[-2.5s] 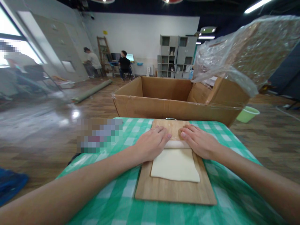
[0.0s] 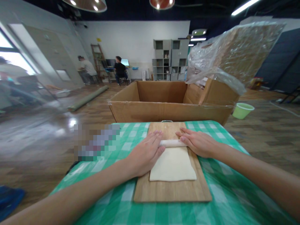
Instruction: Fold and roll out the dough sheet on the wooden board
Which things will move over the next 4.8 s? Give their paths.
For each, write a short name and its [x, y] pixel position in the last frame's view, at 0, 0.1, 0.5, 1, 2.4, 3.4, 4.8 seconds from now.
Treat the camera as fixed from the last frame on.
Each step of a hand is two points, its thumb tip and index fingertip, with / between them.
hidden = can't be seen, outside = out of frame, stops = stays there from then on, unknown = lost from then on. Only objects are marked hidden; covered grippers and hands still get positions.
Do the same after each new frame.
light wooden rolling pin: [172, 143] [172, 144] [171, 149] [171, 148] [171, 147] [171, 149] [173, 153]
left hand: [164, 148]/[164, 137] [164, 149]/[164, 138] [165, 163]/[164, 144] [166, 164]/[164, 143] [162, 147]/[158, 136] [159, 146]/[157, 133] [155, 145]/[158, 141]
right hand: [182, 138]/[178, 134] [183, 141]/[178, 135] [183, 147]/[179, 139] [180, 140]/[177, 138] [176, 141]/[178, 140] [178, 154]/[174, 143] [184, 159]/[192, 160]

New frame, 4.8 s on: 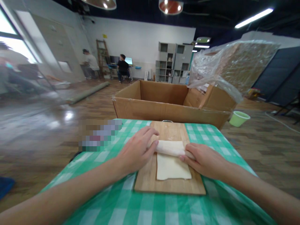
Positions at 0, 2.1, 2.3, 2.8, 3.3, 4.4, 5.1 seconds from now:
pale dough sheet: [172, 161] [177, 155] [179, 156] [179, 154] [176, 153] [178, 150] [175, 150]
light wooden rolling pin: [172, 150] [174, 136] [174, 140] [170, 138] [170, 134] [174, 126] [180, 123]
left hand: [157, 141]/[160, 138] [168, 133]/[164, 128] [172, 143]/[164, 132] [174, 147]/[165, 136] [167, 135]/[164, 133] [187, 174]/[184, 153] [158, 155]/[168, 153]
right hand: [182, 157]/[189, 159] [177, 128]/[175, 126] [180, 134]/[178, 130] [172, 127]/[171, 124] [169, 126]/[166, 124] [180, 132]/[182, 132] [181, 132]/[186, 137]

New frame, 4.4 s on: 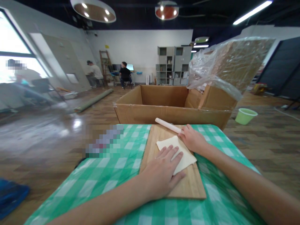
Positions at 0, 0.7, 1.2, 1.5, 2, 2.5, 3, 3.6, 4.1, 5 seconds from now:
pale dough sheet: [177, 153] [175, 153] [174, 153] [170, 156] [172, 156] [167, 154] [167, 154] [168, 155] [169, 160] [169, 150]
light wooden rolling pin: [174, 129] [180, 125] [177, 127] [177, 129] [179, 125] [168, 132] [168, 161] [170, 169] [167, 153] [169, 157]
left hand: [187, 177]/[184, 156] [158, 158]/[168, 157] [163, 152]/[166, 145] [159, 150]/[162, 144] [165, 153]/[166, 147] outside/[182, 172] [164, 148]/[163, 140] [164, 162]/[162, 147] [164, 142]/[165, 139] [167, 149]/[164, 140]
right hand: [181, 134]/[182, 134] [181, 134]/[186, 139] [180, 140]/[179, 138] [182, 143]/[182, 140] [180, 133]/[185, 137] [174, 142]/[178, 141] [179, 168]/[175, 156] [177, 183]/[172, 157] [173, 147]/[171, 141] [175, 154]/[175, 143]

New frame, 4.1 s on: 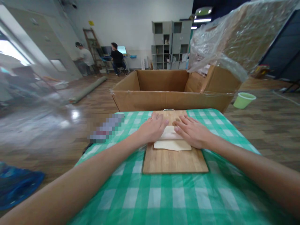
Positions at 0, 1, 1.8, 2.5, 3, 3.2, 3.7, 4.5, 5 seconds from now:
pale dough sheet: [172, 142] [172, 134] [172, 141] [171, 139] [171, 137] [172, 139] [171, 138] stops
light wooden rolling pin: [170, 136] [172, 140] [171, 133] [170, 127] [170, 126] [170, 131] [169, 128] [168, 122] [169, 123]
left hand: [166, 126]/[167, 124] [170, 132]/[166, 124] [170, 123]/[166, 122] [169, 118]/[165, 115] [167, 117]/[165, 117] [169, 127]/[168, 122] [167, 125]/[166, 123] [165, 116]/[164, 113] [168, 121]/[160, 124]
right hand: [176, 131]/[173, 125] [178, 136]/[177, 127] [175, 126]/[176, 125] [171, 120]/[173, 117] [171, 121]/[169, 120] [173, 131]/[173, 124] [170, 126]/[172, 119] [168, 116]/[172, 110] [171, 123]/[173, 122]

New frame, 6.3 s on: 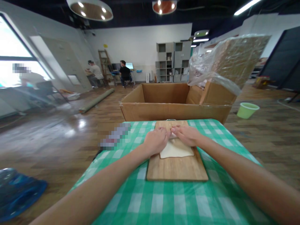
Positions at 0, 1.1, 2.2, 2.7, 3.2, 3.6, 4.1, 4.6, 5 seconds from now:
pale dough sheet: [176, 148] [176, 146] [175, 146] [174, 149] [176, 151] [175, 151] [175, 142] [177, 156] [175, 155]
light wooden rolling pin: [172, 136] [171, 133] [175, 150] [179, 157] [180, 169] [182, 176] [210, 135] [205, 130] [201, 137]
left hand: [169, 134]/[167, 134] [170, 129]/[167, 128] [175, 161]/[170, 143] [176, 165]/[174, 151] [179, 189]/[179, 161] [166, 148]/[164, 141] [171, 135]/[168, 138] [158, 156]/[166, 159] [163, 141]/[166, 138]
right hand: [173, 131]/[171, 130] [171, 126]/[172, 121] [180, 162]/[179, 142] [182, 149]/[179, 150] [183, 182]/[181, 155] [189, 180]/[183, 168] [211, 146]/[213, 147] [203, 138]/[207, 141] [198, 145]/[203, 148]

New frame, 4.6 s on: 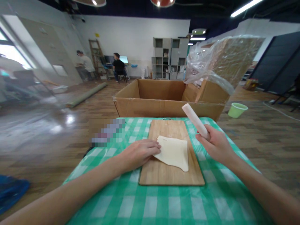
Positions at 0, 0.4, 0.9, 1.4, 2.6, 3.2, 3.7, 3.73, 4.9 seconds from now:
pale dough sheet: [172, 153] [170, 152] [173, 154] [177, 144] [169, 139] [168, 140] stops
light wooden rolling pin: [200, 127] [195, 134] [196, 134] [211, 125] [184, 151] [186, 171] [189, 172] [189, 170] [203, 153]
left hand: [153, 153]/[161, 156] [159, 138]/[161, 135] [167, 141]/[164, 142] [161, 141]/[163, 142] [162, 156]/[169, 146] [165, 171]/[174, 158] [165, 176]/[172, 161] [165, 175]/[172, 161] [159, 155]/[166, 152]
right hand: [197, 135]/[202, 138] [193, 141]/[197, 144] [195, 141]/[199, 146] [204, 132]/[207, 138] [191, 160]/[184, 157] [186, 187]/[173, 152] [188, 186]/[176, 155] [189, 182]/[178, 153] [199, 137]/[208, 149]

